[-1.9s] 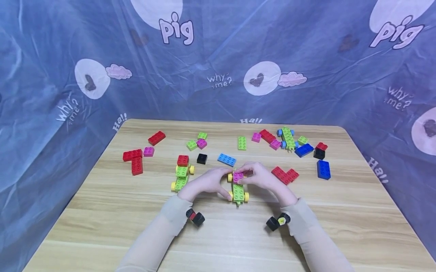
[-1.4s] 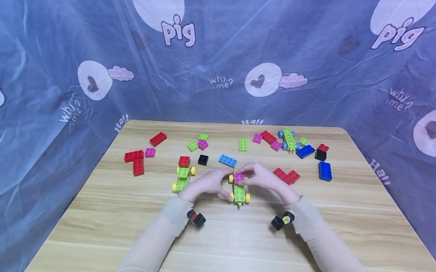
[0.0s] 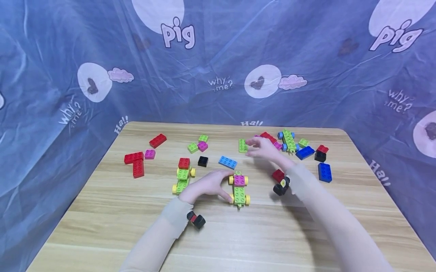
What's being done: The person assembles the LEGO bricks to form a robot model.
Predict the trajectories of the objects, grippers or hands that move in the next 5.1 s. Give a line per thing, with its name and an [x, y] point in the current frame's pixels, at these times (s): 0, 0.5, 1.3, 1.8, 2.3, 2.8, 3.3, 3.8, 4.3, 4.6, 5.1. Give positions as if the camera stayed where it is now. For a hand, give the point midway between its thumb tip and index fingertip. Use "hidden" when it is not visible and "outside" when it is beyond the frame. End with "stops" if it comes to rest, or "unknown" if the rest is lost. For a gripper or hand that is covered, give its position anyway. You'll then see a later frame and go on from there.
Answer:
lime green rectangular plate: [243, 145] [243, 145] [243, 145] [242, 146] [243, 147] [241, 149] [241, 158] [241, 169] [240, 177] stops
right hand: [250, 148] [248, 146] [246, 146] [246, 147] [246, 148] [244, 149] [243, 158] [243, 169] [241, 178] [242, 179] unknown

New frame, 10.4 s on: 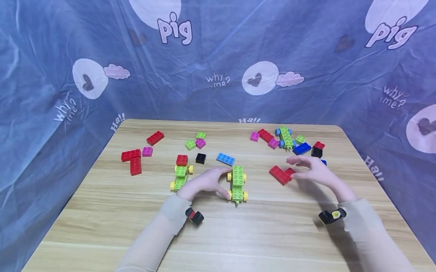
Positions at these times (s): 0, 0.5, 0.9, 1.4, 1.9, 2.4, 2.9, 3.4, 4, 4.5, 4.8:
small red square brick: [290, 172] [290, 172] [290, 172] [292, 173] [292, 164] [275, 158] [256, 159] [244, 163] [239, 167] stops
right hand: [295, 169] [296, 173] [294, 175] [296, 175] [297, 166] [279, 158] [261, 160] [246, 165] [242, 169] stops

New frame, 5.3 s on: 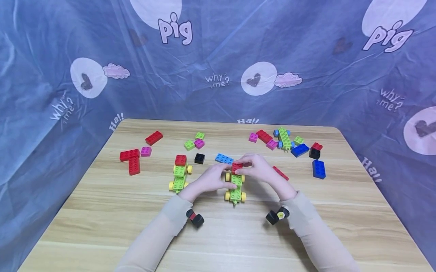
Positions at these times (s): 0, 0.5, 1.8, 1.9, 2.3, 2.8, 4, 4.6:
green car base with yellow wheels: [236, 191] [236, 191] [236, 191] [236, 191] [236, 190] [244, 188] [258, 178] [259, 177]
lime green rectangular plate: [236, 178] [236, 178] [236, 178] [236, 178] [237, 177] [246, 175] [260, 166] [260, 167]
small red square brick: [237, 168] [237, 168] [237, 168] [237, 168] [238, 166] [247, 163] [260, 156] [261, 156]
right hand: [239, 168] [239, 168] [240, 168] [240, 169] [240, 168] [250, 165] [266, 157] [265, 157]

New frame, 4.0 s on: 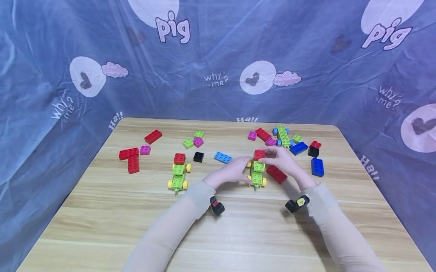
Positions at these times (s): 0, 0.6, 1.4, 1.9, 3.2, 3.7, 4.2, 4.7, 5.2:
light blue rectangular plate: [223, 157] [223, 157] [223, 157] [226, 159] [226, 162] [231, 162] [233, 170] [231, 181] [228, 199]
left hand: [258, 171] [256, 168] [239, 159] [236, 160] [232, 163] [236, 162] [239, 171] [238, 183] [233, 202]
right hand: [264, 156] [264, 156] [264, 156] [265, 156] [265, 153] [258, 155] [247, 170] [242, 182] [239, 203]

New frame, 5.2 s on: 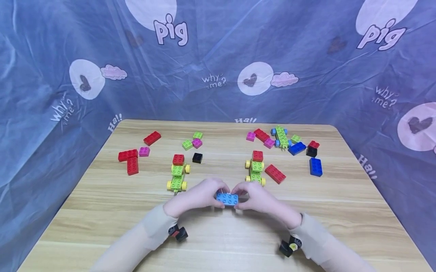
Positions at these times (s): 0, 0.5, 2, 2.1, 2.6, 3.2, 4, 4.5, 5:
light blue rectangular plate: [227, 199] [227, 207] [229, 211] stops
long red rectangular brick: [275, 174] [275, 174] [275, 174] [275, 174] [275, 174] [274, 172] [275, 170] [279, 161] [262, 170]
left hand: [231, 202] [230, 211] [228, 215] stops
right hand: [237, 203] [238, 213] [266, 174] [272, 170] [282, 167] [278, 170] [279, 170] [282, 161] [264, 171]

